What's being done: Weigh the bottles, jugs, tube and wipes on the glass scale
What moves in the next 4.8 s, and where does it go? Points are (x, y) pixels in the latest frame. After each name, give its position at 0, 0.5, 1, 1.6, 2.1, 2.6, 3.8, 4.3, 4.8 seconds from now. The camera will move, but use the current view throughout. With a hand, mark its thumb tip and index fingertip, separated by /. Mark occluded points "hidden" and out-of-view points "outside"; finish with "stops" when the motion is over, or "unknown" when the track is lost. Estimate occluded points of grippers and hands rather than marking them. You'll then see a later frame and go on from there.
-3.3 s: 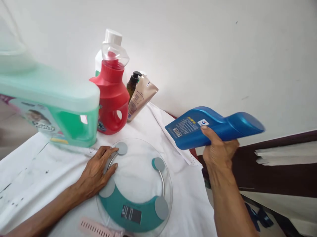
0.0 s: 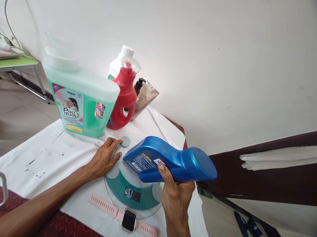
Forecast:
blue plastic bottle: (163, 161) (177, 123) (157, 110) stops
beige squeeze tube: (146, 97) (146, 97) (146, 97) (146, 97) (149, 97) (186, 137) (186, 153) (187, 151) (183, 151)
right hand: (158, 164)/(163, 160) (175, 118)/(186, 117) (153, 102)/(161, 104) (141, 106)/(148, 105) (140, 101)/(143, 102) (169, 140)/(172, 137) (207, 182)/(184, 150) (194, 165)/(188, 152) (196, 171)/(183, 149)

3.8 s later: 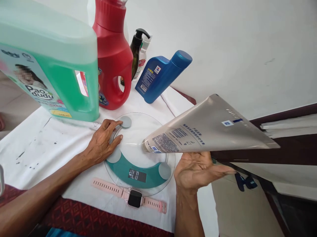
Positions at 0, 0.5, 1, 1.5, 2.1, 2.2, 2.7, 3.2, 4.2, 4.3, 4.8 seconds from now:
beige squeeze tube: (206, 132) (208, 130) (205, 130) (190, 131) (306, 127) (290, 113) (225, 103) (216, 99) (204, 75) stops
right hand: (234, 167)/(199, 127) (214, 145)/(204, 128) (219, 154)/(198, 126) (158, 145)/(161, 141) (240, 125)/(241, 124) (236, 116)/(236, 116) (203, 108)/(203, 110) (197, 106)/(197, 107) unknown

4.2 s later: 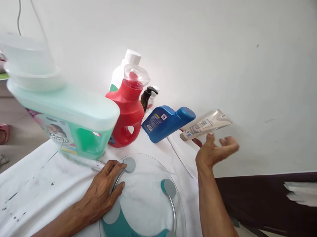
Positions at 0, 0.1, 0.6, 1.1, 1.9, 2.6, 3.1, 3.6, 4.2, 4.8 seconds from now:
red OMO detergent jug: (128, 112) (128, 112) (128, 109) (160, 119) (205, 216) (208, 197) (208, 197) (208, 197) (190, 210) (226, 215)

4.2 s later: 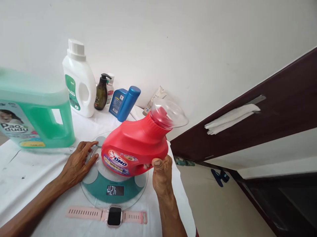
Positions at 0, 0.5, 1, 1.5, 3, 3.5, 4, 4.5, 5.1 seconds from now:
blue plastic bottle: (123, 103) (123, 103) (123, 103) (123, 103) (125, 110) (139, 140) (143, 146) stops
red OMO detergent jug: (139, 145) (157, 139) (168, 105) (160, 106) stops
right hand: (153, 156)/(150, 162) (181, 142)/(176, 156) (177, 102)/(175, 114) (166, 103)/(162, 109) (123, 101)/(133, 102) (140, 135)/(150, 122) (161, 161)/(159, 141) (151, 161)/(147, 166) (149, 160)/(148, 168)

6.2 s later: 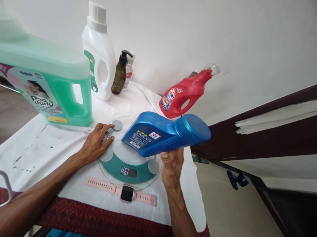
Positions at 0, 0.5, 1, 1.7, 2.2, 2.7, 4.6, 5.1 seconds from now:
blue plastic bottle: (159, 134) (158, 134) (161, 138) (185, 95) (164, 84) stops
green translucent detergent jug: (50, 84) (50, 84) (50, 84) (50, 84) (50, 84) (50, 84) (174, 133) (185, 127)
right hand: (159, 150)/(166, 134) (153, 139)/(164, 127) (156, 139)/(159, 132) (183, 89)/(198, 86) (162, 79)/(172, 81) (129, 80)/(144, 70) (196, 155)/(180, 157) (182, 154)/(177, 169)

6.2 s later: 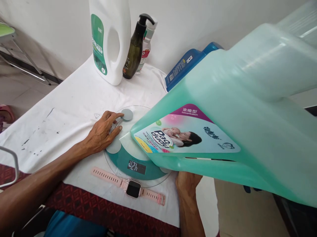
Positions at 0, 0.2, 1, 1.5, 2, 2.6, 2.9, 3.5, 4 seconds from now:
green translucent detergent jug: (223, 122) (223, 122) (223, 122) (219, 128) (208, 131) outside (296, 132) (231, 93) (228, 72)
right hand: (180, 150)/(181, 145) (180, 150)/(180, 145) (190, 152)/(184, 159) (256, 185)/(197, 164) (234, 162)/(224, 178) outside outside/(310, 160) (259, 94)/(235, 113) (193, 62)/(219, 56)

